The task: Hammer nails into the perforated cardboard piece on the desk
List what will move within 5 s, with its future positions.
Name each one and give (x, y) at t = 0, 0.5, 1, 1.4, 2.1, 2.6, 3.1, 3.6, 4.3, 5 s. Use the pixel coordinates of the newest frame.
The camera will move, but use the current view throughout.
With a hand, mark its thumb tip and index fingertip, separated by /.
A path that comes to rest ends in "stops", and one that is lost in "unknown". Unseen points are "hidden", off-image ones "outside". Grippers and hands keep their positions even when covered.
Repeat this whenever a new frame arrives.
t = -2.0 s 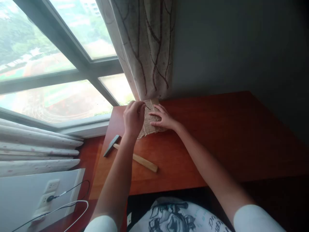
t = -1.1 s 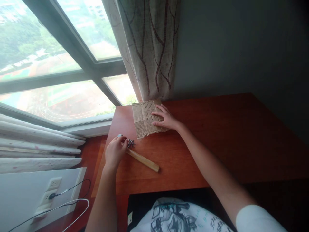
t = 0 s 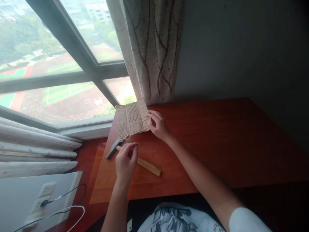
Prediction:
left hand: (136, 148)/(138, 146) (182, 143)/(185, 144) stops
right hand: (149, 121)/(144, 117) (184, 138)/(177, 139) (181, 136)/(174, 138) stops

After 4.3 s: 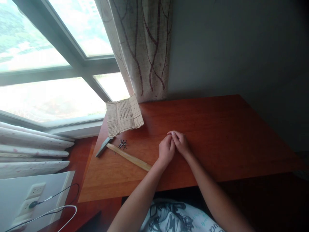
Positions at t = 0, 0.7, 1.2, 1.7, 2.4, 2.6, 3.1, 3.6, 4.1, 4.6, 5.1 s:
wooden-handled hammer: (122, 153) (122, 153) (122, 153) (122, 153) (122, 153) (122, 153) (112, 158) (182, 136) (195, 131) stops
left hand: (172, 140)/(176, 142) (172, 140)/(176, 142) (173, 140)/(176, 142) (172, 140)/(176, 141) (140, 164)/(145, 161) (112, 165)/(114, 161) (104, 165)/(105, 161) (106, 165)/(106, 159) (105, 165)/(104, 158) (104, 155)/(101, 150) (118, 110)/(120, 109)
right hand: (173, 133)/(167, 135) (173, 133)/(167, 135) (173, 133)/(168, 135) (173, 132)/(167, 135) (150, 150)/(149, 148) (129, 167)/(133, 159) (128, 168)/(129, 164) (190, 154)/(190, 147) (199, 144)/(201, 140) (198, 143)/(200, 139) (198, 142)/(200, 138)

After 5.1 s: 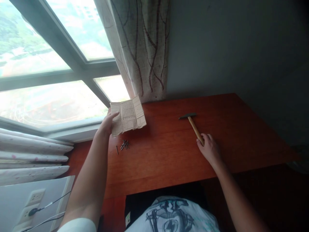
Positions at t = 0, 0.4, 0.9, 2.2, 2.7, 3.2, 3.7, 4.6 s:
perforated cardboard piece: (128, 116) (143, 122) (165, 132) (168, 133) stops
left hand: (121, 110)/(122, 110) (137, 120)/(135, 118) (153, 132)/(153, 127) (172, 156)/(172, 144) (170, 157)/(174, 144) (167, 155)/(172, 143) (170, 156)/(171, 144) (152, 135)/(148, 129)
right hand: (198, 139)/(200, 135) (187, 132)/(189, 124) (179, 131)/(179, 123) (196, 133)/(197, 127) (199, 139)/(200, 133) (199, 138)/(200, 133) (198, 136)/(199, 131) (185, 132)/(182, 129)

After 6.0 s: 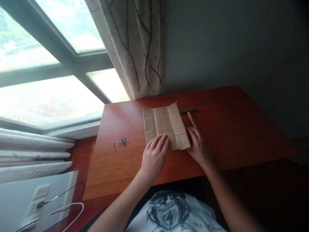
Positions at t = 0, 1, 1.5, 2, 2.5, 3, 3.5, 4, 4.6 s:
wooden-handled hammer: (194, 123) (194, 123) (195, 124) (219, 111) (230, 122) (227, 120) (225, 120) stops
left hand: (164, 149)/(171, 140) (166, 152)/(171, 142) (166, 152)/(170, 142) (167, 153)/(171, 142) (170, 155)/(172, 142) (125, 141)/(123, 137) (116, 145)/(117, 145) (122, 143)/(122, 141) (121, 140)/(120, 138)
right hand: (184, 141)/(186, 128) (176, 140)/(176, 130) (198, 133)/(200, 127) (206, 127)/(206, 129) (205, 124)/(206, 135) (205, 122)/(205, 134) (203, 123)/(204, 134) stops

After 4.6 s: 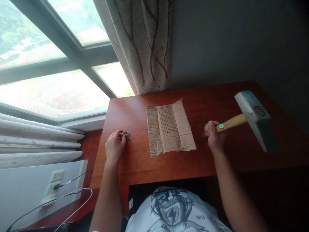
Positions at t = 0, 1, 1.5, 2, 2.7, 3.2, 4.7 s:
bunch of metal nails: (127, 136) (131, 135) (132, 135) (134, 132) (135, 132) (133, 135) (137, 136)
left hand: (124, 135)/(124, 133) (130, 136)/(132, 133) (133, 137)/(133, 134) (135, 133)/(136, 131) (135, 133)/(137, 130) (131, 137)/(132, 133) (136, 139)/(136, 135)

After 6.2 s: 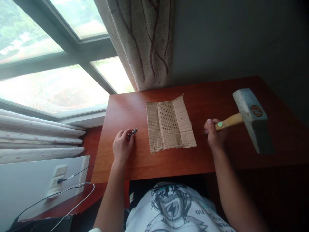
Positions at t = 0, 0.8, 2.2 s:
left hand: (133, 135)/(132, 131) (128, 140)/(129, 138) (128, 136)/(128, 134)

